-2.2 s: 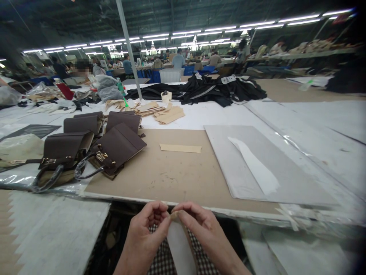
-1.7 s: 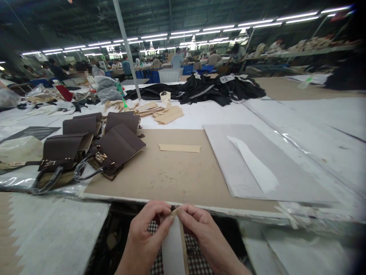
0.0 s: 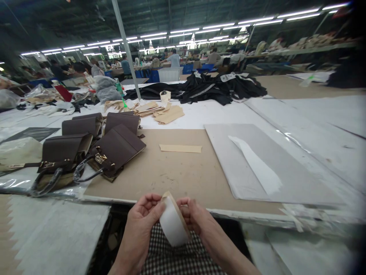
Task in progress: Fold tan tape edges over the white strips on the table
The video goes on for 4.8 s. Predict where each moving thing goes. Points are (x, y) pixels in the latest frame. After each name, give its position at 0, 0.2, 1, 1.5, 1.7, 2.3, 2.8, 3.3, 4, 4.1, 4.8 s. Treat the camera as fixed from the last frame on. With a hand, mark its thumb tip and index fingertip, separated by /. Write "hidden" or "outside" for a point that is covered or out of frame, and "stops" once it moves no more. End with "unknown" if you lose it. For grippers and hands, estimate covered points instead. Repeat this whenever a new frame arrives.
tan strip with white backing: (174, 223) (179, 222) (184, 203) stops
left hand: (164, 203)/(161, 200) (160, 197)/(156, 192) (142, 189)/(144, 189) (142, 196)/(149, 192) (142, 197)/(150, 192) (144, 195)/(149, 193) (145, 190)/(149, 189) (145, 196)/(152, 190) (146, 188)/(149, 188) (147, 187)/(150, 188) (148, 190)/(146, 191)
right hand: (184, 203)/(173, 211) (171, 215)/(169, 204) (161, 199)/(152, 193) (161, 198)/(152, 192) (161, 198)/(153, 193) (159, 199)/(149, 189) (159, 200)/(149, 189) (160, 201)/(149, 190) (159, 201)/(150, 191) (159, 201)/(150, 190) (161, 195)/(155, 191)

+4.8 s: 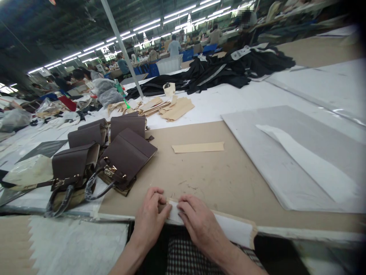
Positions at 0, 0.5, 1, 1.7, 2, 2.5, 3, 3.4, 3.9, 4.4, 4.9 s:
tan strip with white backing: (218, 222) (217, 219) (222, 214) (218, 214) (217, 214) (217, 214) (217, 215) (198, 219) (200, 219) (198, 219) (203, 220)
left hand: (167, 205)/(165, 207) (166, 207)/(165, 197) (172, 211)/(170, 195) (167, 205)/(167, 205) (164, 204)/(166, 205) (164, 202)/(167, 205) (163, 215)/(169, 205) (162, 215)/(170, 206) (170, 215)/(176, 203) (174, 219)/(185, 205) (178, 222)/(188, 205)
right hand: (184, 212)/(176, 207) (180, 208)/(172, 199) (176, 207)/(172, 201) (175, 209)/(174, 204) (176, 204)/(173, 205) (176, 205)/(170, 205) (178, 215)/(173, 210) (191, 216)/(187, 212) (196, 218)/(190, 212) (197, 217)/(193, 211) (209, 217)/(203, 212)

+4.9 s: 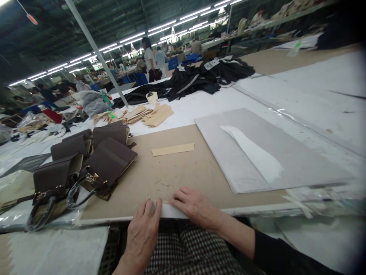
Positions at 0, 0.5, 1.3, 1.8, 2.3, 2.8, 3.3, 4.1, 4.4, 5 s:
tan strip with white backing: (172, 211) (178, 211) (173, 210) (192, 210) (191, 212) (194, 213) (169, 211) (176, 212) (174, 213) (186, 211)
left hand: (152, 216)/(160, 200) (158, 215)/(171, 200) (146, 215)/(155, 203) (190, 203)/(195, 197) (192, 211)/(199, 203) (192, 215)/(197, 204) (196, 209)/(200, 203) (207, 215)/(212, 206) (200, 210)/(205, 208) (190, 216)/(195, 205)
right hand: (176, 208)/(172, 204) (193, 210)/(187, 205) (194, 210)/(188, 205) (201, 208)/(193, 199) (202, 208)/(202, 205) (203, 208)/(203, 207) (211, 208)/(212, 199) (220, 215)/(213, 206) (218, 220)/(207, 203) (213, 221)/(200, 203)

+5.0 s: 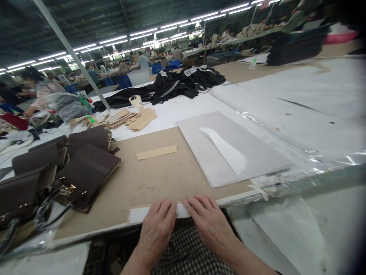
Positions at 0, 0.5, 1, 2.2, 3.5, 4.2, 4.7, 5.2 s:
tan strip with white backing: (169, 211) (165, 211) (175, 213) (173, 255) (176, 235) (160, 201) (168, 194) (167, 196)
left hand: (173, 214)/(177, 204) (149, 218)/(149, 211) (177, 215)/(182, 207) (163, 266)/(175, 268) (147, 218)/(146, 229) unknown
right hand: (194, 216)/(182, 201) (193, 215)/(182, 201) (188, 208)/(180, 208) (175, 251)/(178, 258) (182, 233)/(184, 238) (190, 181)/(186, 185) (196, 174)/(194, 182) (192, 175)/(198, 188)

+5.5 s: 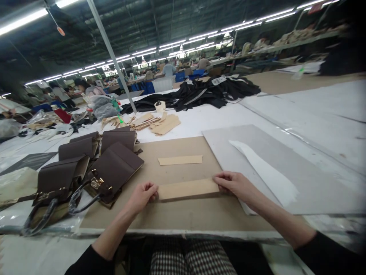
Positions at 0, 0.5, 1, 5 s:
tan strip with white backing: (188, 189) (180, 161) stops
left hand: (159, 185)/(156, 192) (160, 158)/(157, 161) (159, 171)/(166, 165) (185, 230)/(187, 225)
right hand: (213, 177)/(215, 183) (200, 155)/(202, 157) (198, 162)/(195, 163) (208, 233)/(190, 228)

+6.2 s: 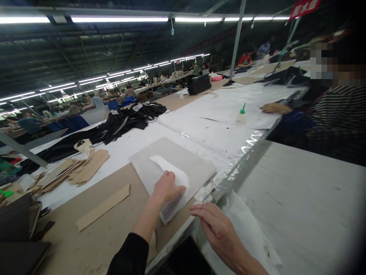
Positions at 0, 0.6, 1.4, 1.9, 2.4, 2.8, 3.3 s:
white backing strip: (172, 172) (172, 172) (155, 174) outside outside outside outside
left hand: (181, 186)/(175, 180) (174, 176)/(171, 182) (149, 181)/(157, 177) outside unknown
right hand: (203, 214)/(191, 215) (200, 199)/(190, 200) (164, 179)/(163, 174) (159, 203)/(150, 211) outside (149, 259)/(150, 259) (149, 246)/(153, 244)

